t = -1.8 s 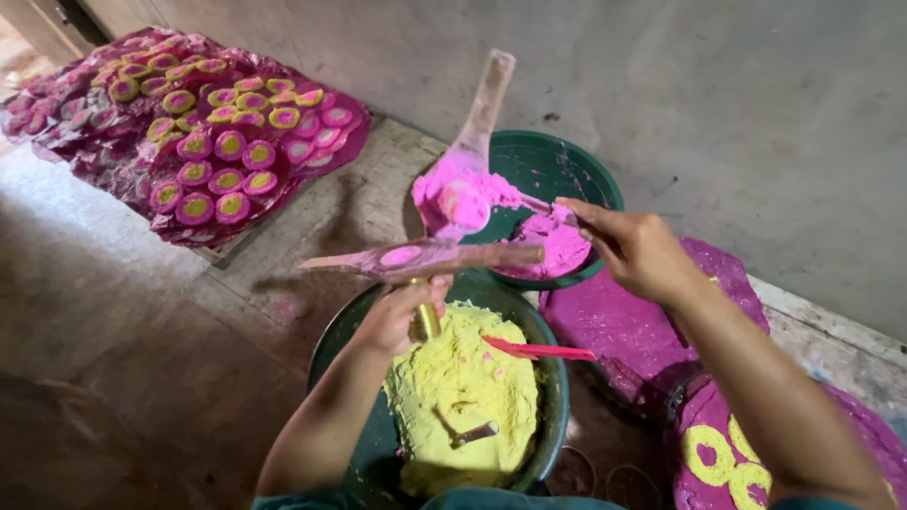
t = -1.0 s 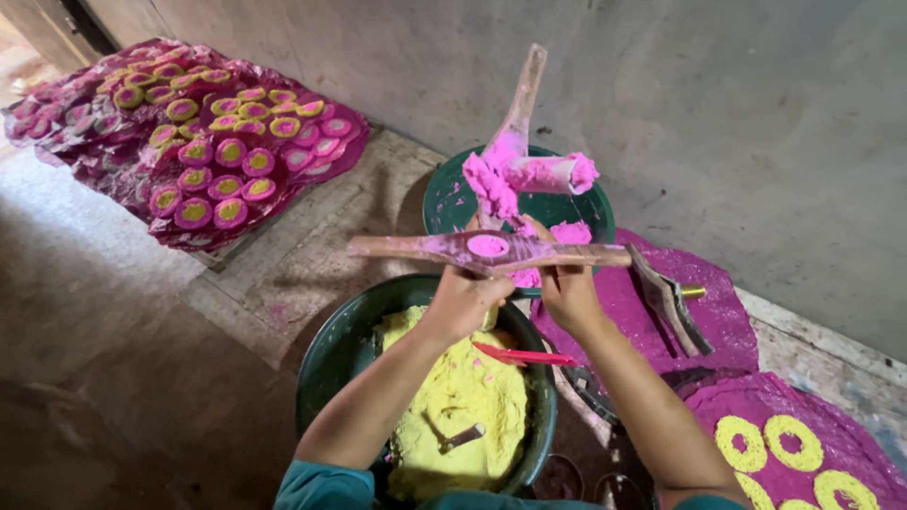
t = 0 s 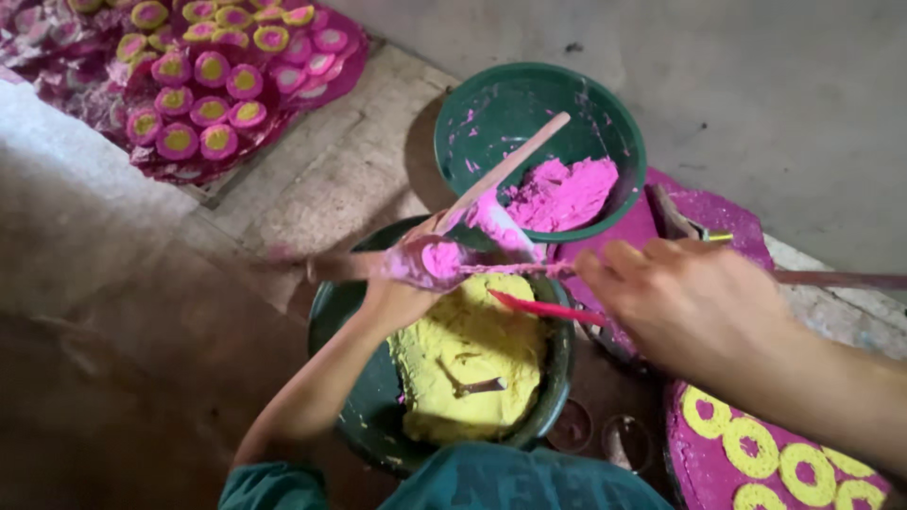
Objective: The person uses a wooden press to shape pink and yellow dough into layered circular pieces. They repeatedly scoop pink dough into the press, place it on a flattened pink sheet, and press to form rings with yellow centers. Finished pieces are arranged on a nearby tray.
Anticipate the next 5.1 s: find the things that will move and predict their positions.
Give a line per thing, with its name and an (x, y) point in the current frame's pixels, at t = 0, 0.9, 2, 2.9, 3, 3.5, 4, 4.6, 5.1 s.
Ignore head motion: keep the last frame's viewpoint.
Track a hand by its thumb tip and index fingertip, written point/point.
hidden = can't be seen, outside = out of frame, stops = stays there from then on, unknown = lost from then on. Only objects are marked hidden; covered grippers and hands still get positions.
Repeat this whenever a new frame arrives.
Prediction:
wooden press mold with brass barrel: (429, 264) (479, 251) outside (850, 486) (850, 486) outside (888, 494) (885, 462) outside
wooden press plunger with white peg: (479, 198) (553, 151) outside outside outside outside outside outside outside
thin wooden stick: (638, 272) hidden (612, 248) stops
left hand: (468, 276)/(467, 250) (487, 299)/(504, 280) outside (777, 349)/(818, 372) (787, 348)/(830, 371) (858, 390)/(886, 404) (860, 376)/(887, 397) (849, 342)/(871, 362) (802, 360)/(820, 352)
right hand: (615, 295)/(573, 261) (636, 176)/(615, 99) outside outside outside outside outside outside outside

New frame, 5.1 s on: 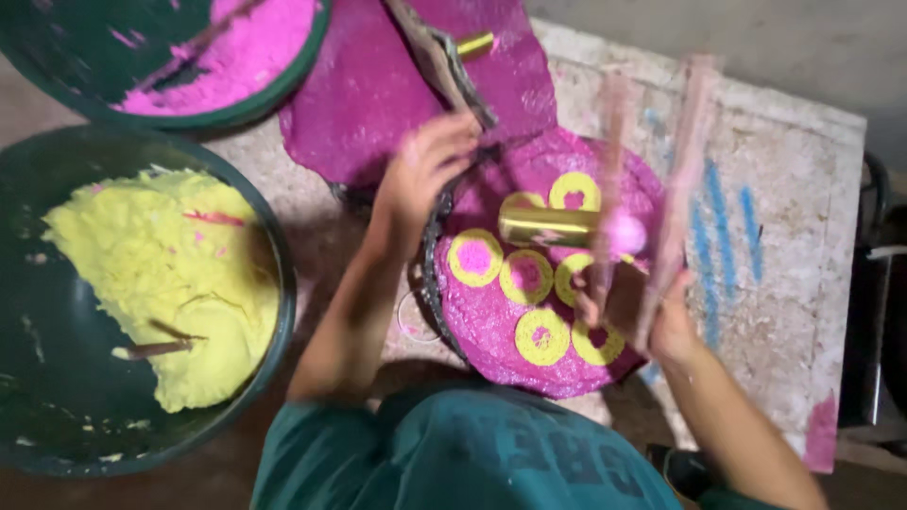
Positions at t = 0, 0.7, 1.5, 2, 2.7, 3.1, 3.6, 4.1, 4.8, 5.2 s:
wooden press mold with brass barrel: (604, 231) (655, 314) (515, 315) (545, 343) (569, 328) (589, 284) (575, 273) (624, 308) (662, 290) (648, 281)
wooden press plunger with white peg: (672, 220) (717, 302) (544, 292) (587, 327) (602, 321) (623, 272) (605, 266) (659, 305) (701, 275) (683, 270)
left hand: (412, 151)/(457, 134) (436, 225)/(425, 169) (414, 195)/(448, 227) (465, 222)/(489, 249) (509, 217)/(529, 246) (526, 161)/(543, 191) (515, 153)/(537, 186) (569, 192)/(586, 225) (620, 159)/(630, 188) (606, 157)/(616, 185)
right hand: (692, 274)/(587, 276) (718, 361)/(615, 386) (579, 316)/(583, 349) (630, 354)/(613, 396) (635, 349)/(631, 372) (649, 302)/(648, 327) (635, 295)/(628, 298) (685, 340)/(678, 350) (727, 313)/(713, 334) (702, 302)/(700, 309)

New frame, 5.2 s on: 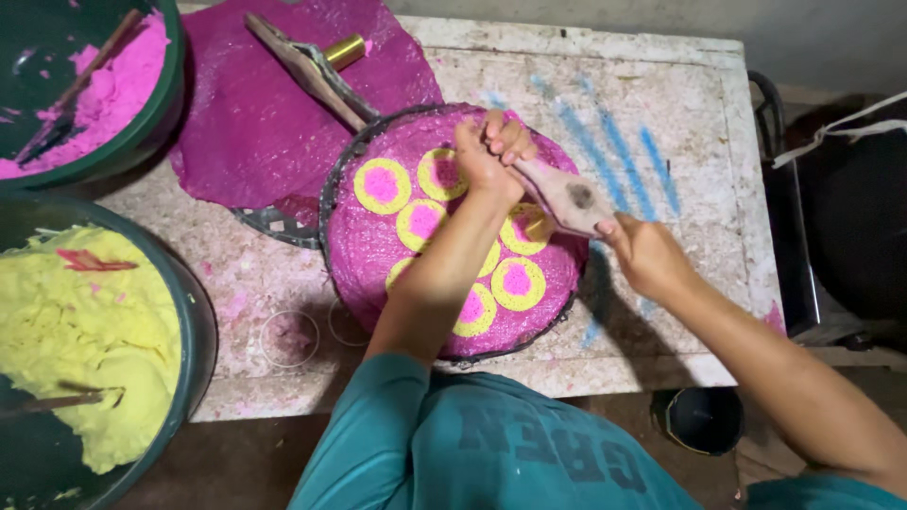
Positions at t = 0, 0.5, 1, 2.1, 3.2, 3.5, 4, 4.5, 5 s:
wooden press mold with brass barrel: (546, 215) (550, 200) (520, 258) outside outside outside outside outside outside
wooden press plunger with white peg: (572, 195) (582, 188) (552, 221) outside (8, 241) outside outside outside outside
thin wooden stick: (79, 85) (79, 85) (79, 85) (79, 85) (79, 85) (79, 85) (18, 111) (32, 17) outside
lump of pink dough: (106, 102) (106, 102) (106, 102) (106, 102) (106, 102) (106, 102) (106, 102) (106, 102) (170, 148)
left hand: (471, 110)/(488, 134) (495, 164)/(509, 184) (497, 297)/(495, 255) outside outside/(7, 361) outside outside outside outside
right hand: (597, 220)/(605, 229) (612, 222)/(610, 241) (577, 298)/(572, 282) outside outside outside (66, 84)/(56, 79) (95, 18)/outside (57, 76)/(83, 87)

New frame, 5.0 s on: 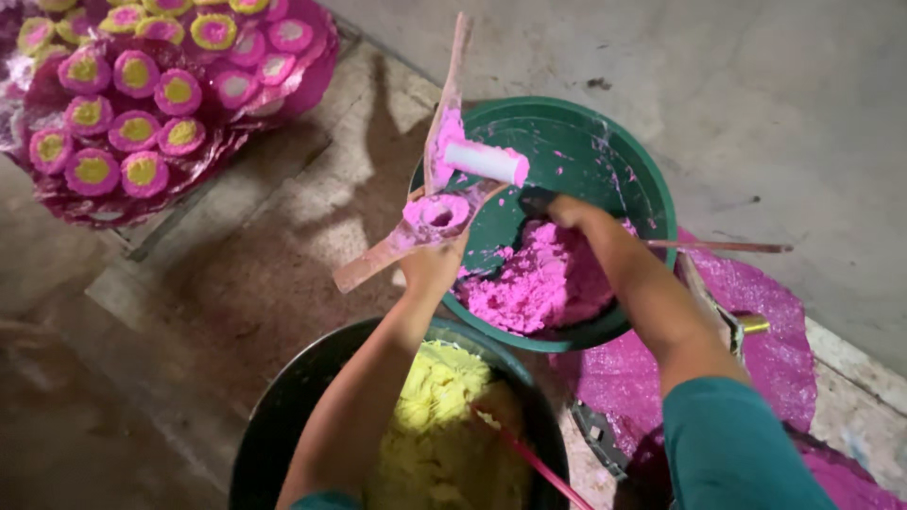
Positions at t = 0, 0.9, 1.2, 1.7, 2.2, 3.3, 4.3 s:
wooden press mold with brass barrel: (432, 220) (434, 223) (437, 224) (431, 201) (379, 263) (399, 242) (398, 254)
wooden press plunger with white peg: (449, 149) (453, 156) (453, 155) hidden hidden (407, 178) (409, 188)
red plastic spatula: (536, 462) (536, 462) (536, 462) (536, 462) (540, 475) (572, 204) (513, 231)
lump of pink dough: (546, 280) (559, 279) (555, 277) (561, 277) (561, 294) (561, 294) (558, 305)
left hand: (472, 222)/(436, 191) (470, 225)/(436, 195) (470, 225)/(435, 195) (464, 215)/(444, 202) (456, 252)/(455, 256) (430, 250)/(434, 248) (427, 263)/(428, 257)
right hand: (526, 198)/(525, 206) (538, 320)/(525, 307) (522, 301)/(503, 266) (537, 294)/(545, 261) outside/(556, 491) (550, 224)/(544, 229) (503, 285)/(498, 259)

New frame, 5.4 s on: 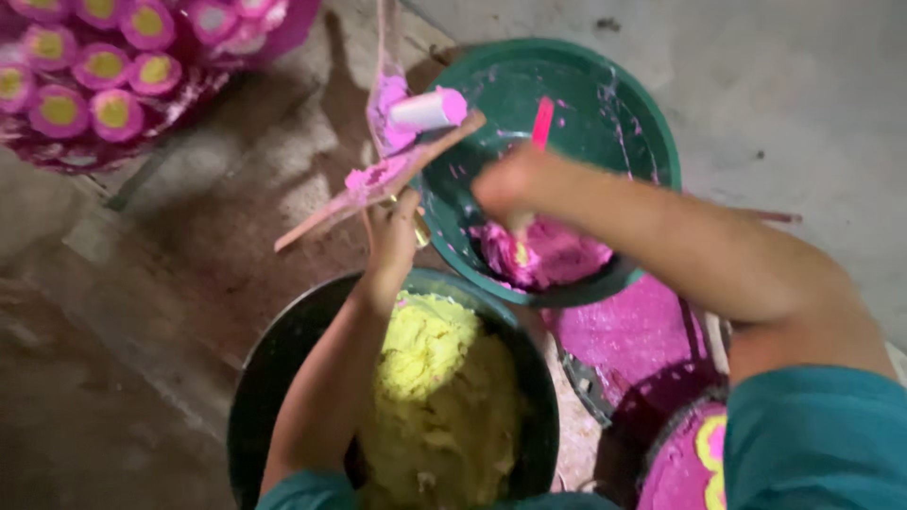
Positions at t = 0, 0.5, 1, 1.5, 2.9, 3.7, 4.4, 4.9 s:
wooden press mold with brass barrel: (380, 181) (373, 176) (389, 169) (380, 171) (379, 160) (377, 166) (389, 165) (450, 203)
wooden press plunger with white peg: (393, 113) (387, 107) (411, 103) (391, 110) (392, 93) (396, 102) (402, 82) (489, 130)
red plastic spatula: (531, 170) (515, 199) (579, 183) (609, 195) (663, 255) (616, 178) (662, 129) (694, 170)
lump of pink dough: (546, 252) (570, 237) (547, 239) (554, 236) (561, 223) (566, 233) stops
left hand: (407, 191)/(410, 185) (406, 189)/(408, 183) (422, 193)/(419, 196) (411, 182)/(411, 176) (414, 174)/(405, 157) (412, 179)/(409, 169) (430, 178)/(424, 162) (490, 211)/(485, 186)
right hand: (519, 235)/(503, 225) (503, 236)/(502, 233) (545, 229)/(542, 227) (564, 220)/(580, 207) (638, 253)/(635, 251) (640, 154)/(646, 151) (678, 116)/(682, 119) (651, 215)/(649, 185)

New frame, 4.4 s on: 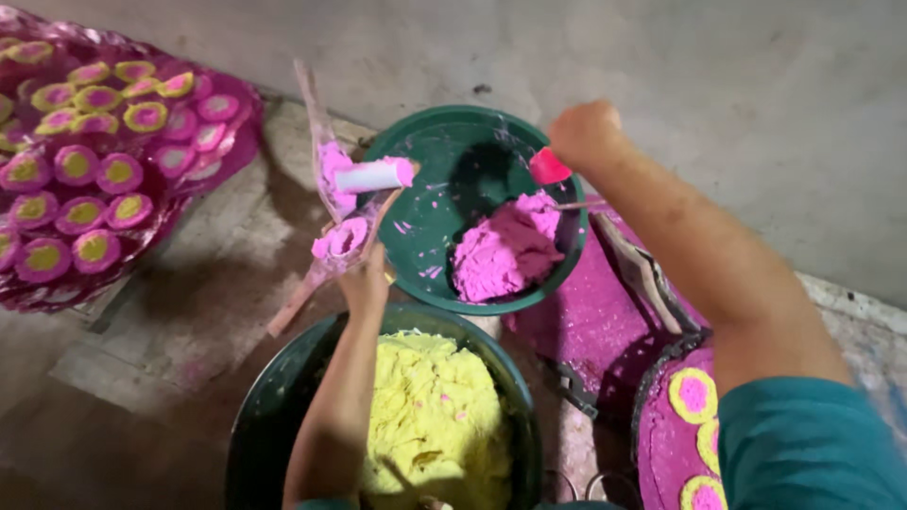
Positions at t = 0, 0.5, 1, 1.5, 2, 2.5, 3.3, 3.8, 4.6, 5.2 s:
wooden press mold with brass barrel: (342, 244) (400, 260) (399, 266) (399, 265) (406, 288) (411, 379) (384, 349) (423, 373) (265, 350) (479, 435)
wooden press plunger with white peg: (337, 177) (415, 195) (407, 196) (405, 198) (425, 217) (460, 322) (369, 249) (478, 307) (279, 285) (626, 425)
thin wooden stick: (578, 205) (578, 205) (531, 239) (511, 285) (615, 334) outside (486, 412) (587, 401) (559, 328) (516, 367)
red plastic spatula: (556, 160) (586, 184) stops
left hand: (379, 245)/(371, 234) (435, 258)/(425, 239) (432, 258)/(415, 239) (431, 255)/(410, 239) (435, 285)/(417, 262) (445, 387)/(429, 370) (372, 314)/(350, 279) (451, 389)/(445, 332) (298, 352)/(289, 334) outside/(544, 470)
right hand: (563, 148)/(568, 149) (569, 227)/(559, 205) (575, 242)/(556, 236) (535, 285)/(507, 284) (653, 311)/(616, 302) (578, 454)/(530, 418) (486, 417)/(472, 375) (509, 410)/(498, 387) (554, 343)/(519, 316) (669, 457)/(651, 314)

